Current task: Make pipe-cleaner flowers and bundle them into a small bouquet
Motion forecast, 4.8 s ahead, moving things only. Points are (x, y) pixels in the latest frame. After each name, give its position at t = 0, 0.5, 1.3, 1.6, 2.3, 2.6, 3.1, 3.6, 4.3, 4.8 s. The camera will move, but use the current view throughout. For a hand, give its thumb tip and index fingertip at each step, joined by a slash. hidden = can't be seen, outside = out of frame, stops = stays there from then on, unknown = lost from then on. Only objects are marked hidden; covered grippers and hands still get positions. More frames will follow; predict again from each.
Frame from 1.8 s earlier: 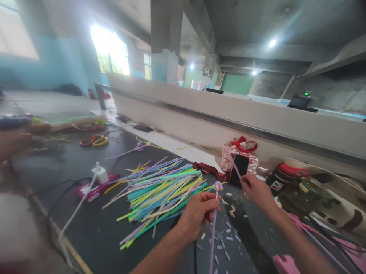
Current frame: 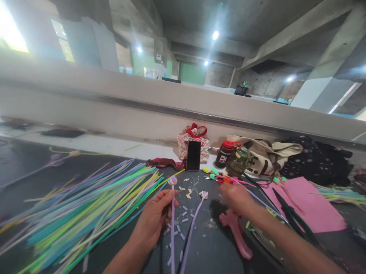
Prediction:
cream pipe-cleaner flower with lilac stem: (173, 221) (171, 217) (168, 240) (158, 249) (166, 222) (170, 220) (172, 231) (177, 230) (185, 215) (184, 210)
purple pipe-cleaner flower with lilac stem: (261, 202) (249, 183) (183, 231) (164, 248) (168, 235) (167, 237) (172, 261) (184, 253) (186, 222) (178, 227)
left hand: (177, 192)/(176, 195) (176, 192)/(174, 196) (171, 221)/(176, 228) (164, 220)/(173, 221) (177, 206)/(182, 210) (178, 204)/(185, 206) (184, 219)/(190, 228) (182, 214)/(186, 218) (185, 203)/(192, 193) (184, 210)/(193, 202)
right hand: (227, 194)/(224, 196) (241, 178)/(244, 184) (188, 241)/(194, 250) (172, 246)/(177, 256) (172, 224)/(173, 224) (183, 211)/(186, 200) (187, 235)/(186, 201) (194, 222)/(198, 186) (190, 206)/(188, 212) (185, 206)/(187, 202)

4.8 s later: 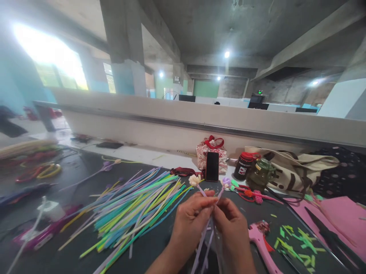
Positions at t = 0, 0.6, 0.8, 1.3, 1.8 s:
cream pipe-cleaner flower with lilac stem: (210, 209) (205, 207) (191, 206) (201, 222) (199, 226)
purple pipe-cleaner flower with lilac stem: (211, 215) (207, 217) (237, 203) (222, 218) (219, 220)
left hand: (211, 208)/(218, 203) (203, 191)/(204, 197) (191, 179)/(194, 182) (211, 200)/(211, 207) (211, 205)/(206, 204)
right hand: (211, 206)/(212, 205) (212, 206)/(211, 203) (236, 198)/(235, 197) (214, 206)/(210, 207) (212, 212)/(207, 213)

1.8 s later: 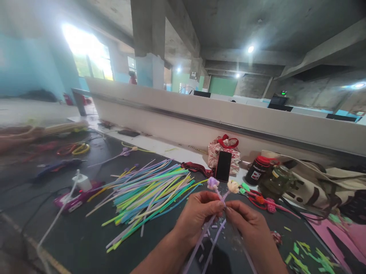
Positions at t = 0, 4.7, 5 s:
left hand: (225, 204)/(219, 202) (178, 174)/(176, 177) (181, 159)/(179, 166)

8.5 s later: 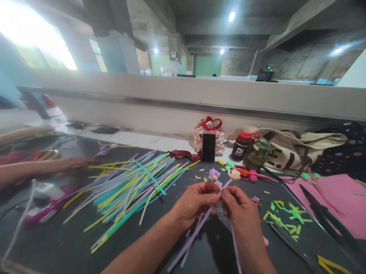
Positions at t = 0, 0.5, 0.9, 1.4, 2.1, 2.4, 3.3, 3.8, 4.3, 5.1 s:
cream pipe-cleaner flower with lilac stem: (209, 212) (203, 208) (202, 207) (203, 208) (199, 187) (189, 195) (195, 190) (192, 185) (196, 186) (203, 193)
purple pipe-cleaner flower with lilac stem: (229, 212) (223, 210) (221, 210) (220, 210) (220, 200) (245, 196) (211, 190) (199, 183) (206, 181) (194, 183)
left hand: (221, 198)/(220, 191) (217, 191)/(219, 189) (215, 189)/(214, 190) (213, 185)/(212, 189) (207, 179)/(206, 184) (210, 186)/(212, 191) (201, 169)/(200, 173) (192, 168)/(192, 169) (196, 171)/(198, 171) (201, 177)/(198, 174)
right hand: (222, 190)/(220, 197) (217, 191)/(213, 192) (215, 192)/(212, 192) (214, 191)/(210, 189) (220, 195)/(215, 197) (229, 189)/(222, 192) (205, 182)/(202, 185) (196, 172)/(196, 171) (199, 170)/(200, 174) (197, 176)/(200, 180)

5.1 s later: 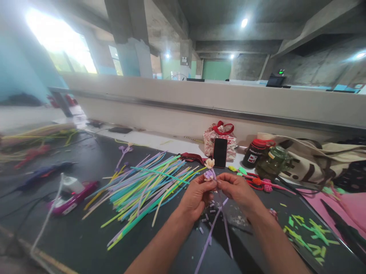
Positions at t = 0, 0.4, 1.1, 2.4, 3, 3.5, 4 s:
cream pipe-cleaner flower with lilac stem: (220, 199) (221, 202) (219, 204) (215, 189) (215, 189) (213, 191) (218, 184)
purple pipe-cleaner flower with lilac stem: (210, 189) (213, 188) (217, 192) (216, 193) (215, 193) (216, 192) (217, 187)

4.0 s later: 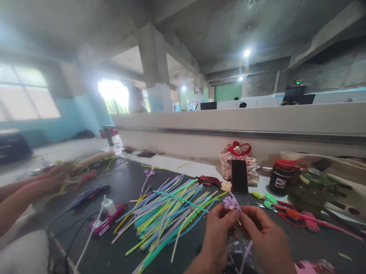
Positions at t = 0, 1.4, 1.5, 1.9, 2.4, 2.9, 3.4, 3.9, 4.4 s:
cream pipe-cleaner flower with lilac stem: (239, 213) (248, 226) (250, 226) (250, 234) (249, 240) (240, 239) (232, 234) (231, 235) (230, 239)
purple pipe-cleaner flower with lilac stem: (238, 217) (240, 226) (240, 225) (242, 220) (245, 224) (249, 226) (251, 250) (251, 248) (256, 247)
left hand: (240, 212)/(238, 212) (243, 219)/(240, 213) (242, 215)/(239, 213) (246, 212)/(243, 217) (248, 214)/(246, 221) (248, 214)/(246, 219) (252, 224)/(247, 228) (246, 214)/(243, 224) (246, 213)/(241, 223)
right hand: (239, 215)/(237, 216) (246, 220)/(243, 221) (245, 217)/(242, 219) (248, 210)/(245, 210) (247, 208)/(246, 212) (249, 207)/(247, 208) (248, 216)/(244, 213) (246, 212)/(247, 212) (247, 216)/(244, 216)

